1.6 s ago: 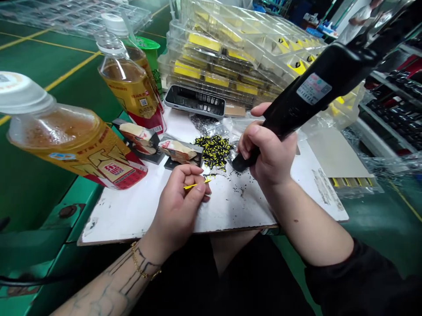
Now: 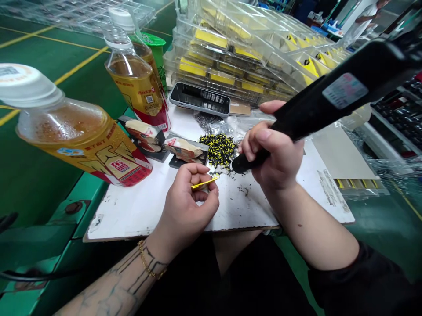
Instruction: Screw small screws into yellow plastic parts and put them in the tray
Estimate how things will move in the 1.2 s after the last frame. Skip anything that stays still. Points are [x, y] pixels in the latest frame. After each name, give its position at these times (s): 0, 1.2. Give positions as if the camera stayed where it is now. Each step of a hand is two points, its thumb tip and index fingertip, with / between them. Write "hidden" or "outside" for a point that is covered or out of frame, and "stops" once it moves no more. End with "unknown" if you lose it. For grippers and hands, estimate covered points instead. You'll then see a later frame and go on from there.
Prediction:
black electric screwdriver: [326, 98] [317, 124]
yellow plastic part: [204, 183] [212, 195]
left hand: [219, 189]/[209, 172] [229, 197]/[220, 176]
right hand: [258, 130]/[265, 110] [282, 152]/[278, 113]

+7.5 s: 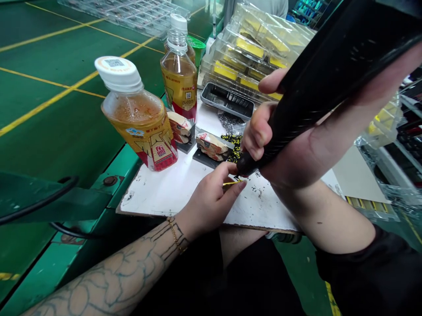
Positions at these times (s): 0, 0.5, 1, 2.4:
black electric screwdriver: [326, 75] [332, 79] [340, 85] [410, 80]
left hand: [246, 182]/[243, 171] [246, 185]/[245, 176] [247, 184]/[246, 177] [248, 184]/[246, 180]

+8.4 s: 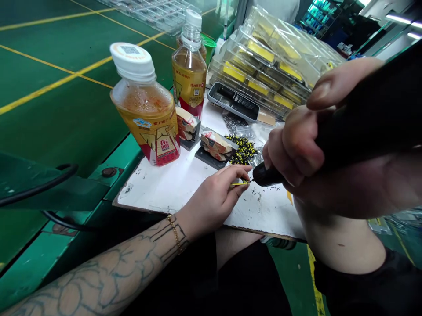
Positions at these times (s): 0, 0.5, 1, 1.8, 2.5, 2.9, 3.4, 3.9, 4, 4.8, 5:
yellow plastic part: [239, 184] [238, 184] [228, 187] [238, 161] [324, 51] [315, 41] hidden hidden hidden hidden hidden
clear tray of yellow parts: [303, 53] [303, 53] [303, 53] [303, 53] [303, 53] [303, 53] outside outside outside [361, 53] [394, 53]
left hand: [248, 186]/[252, 181] [248, 189]/[252, 179] [226, 170]/[236, 176] [234, 163]/[226, 154] [245, 174]/[234, 173] [241, 176]/[233, 175] [234, 170]/[227, 171] [243, 177]/[232, 175] [242, 178]/[233, 177] [242, 180]/[235, 181] [240, 180]/[235, 182]

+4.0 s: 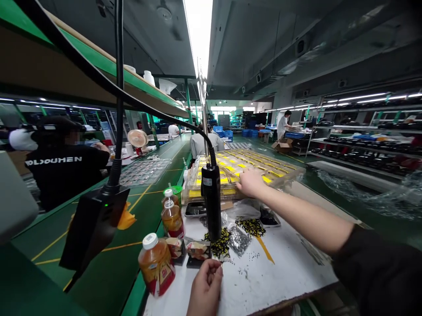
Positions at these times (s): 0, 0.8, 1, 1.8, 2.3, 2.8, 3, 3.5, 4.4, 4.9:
yellow plastic part: hidden hidden hidden hidden hidden [274, 179] [272, 164] [222, 273] [210, 285] [205, 288]
clear tray of yellow parts: [245, 169] [243, 170] [249, 170] [244, 173] [240, 177] stops
left hand: [223, 267]/[222, 269] [224, 268]/[224, 273] [224, 269]/[225, 273] [225, 268]/[226, 272] [225, 267]/[224, 269] [226, 267]/[225, 270] [226, 268]/[225, 270] [227, 277]/[226, 263] [215, 269]/[219, 283] [211, 261]/[216, 282]
right hand: [239, 183]/[242, 176] [281, 187]/[284, 184] [252, 191]/[254, 180] [234, 192]/[245, 190] [253, 179]/[256, 174] [276, 168]/[278, 164] [275, 167]/[276, 164] [217, 265]/[216, 258] [219, 268]/[215, 271] [219, 270]/[208, 273]

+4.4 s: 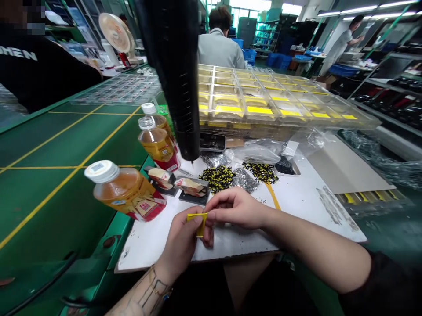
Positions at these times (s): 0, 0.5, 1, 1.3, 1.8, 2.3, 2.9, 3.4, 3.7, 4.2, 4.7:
yellow plastic part: [198, 223] [192, 226] [201, 218] [202, 213] [194, 211] [194, 208] [205, 209] [208, 212] [208, 215] [210, 215] [213, 219]
small black-and-yellow piece: hidden hidden hidden hidden [229, 184] [214, 200] [214, 205] [215, 212] [217, 214] [221, 213] [225, 223]
left hand: [204, 214]/[208, 228] [199, 205]/[204, 229] [207, 205]/[212, 215] [207, 205]/[210, 205] [206, 207]/[202, 201] [210, 207]/[202, 200] [214, 214]/[211, 207] [213, 215]/[219, 217] [214, 217]/[220, 222] [217, 216]/[219, 222] [223, 221]/[220, 230]
right hand: [210, 219]/[204, 216] [209, 222]/[195, 217] [248, 164]/[246, 168] [266, 179]/[265, 177] [228, 185]/[229, 184] [214, 203]/[215, 200] [216, 211]/[216, 211] [212, 203]/[215, 205] [213, 205]/[216, 207] [218, 211]/[222, 209] [222, 221]/[227, 225]

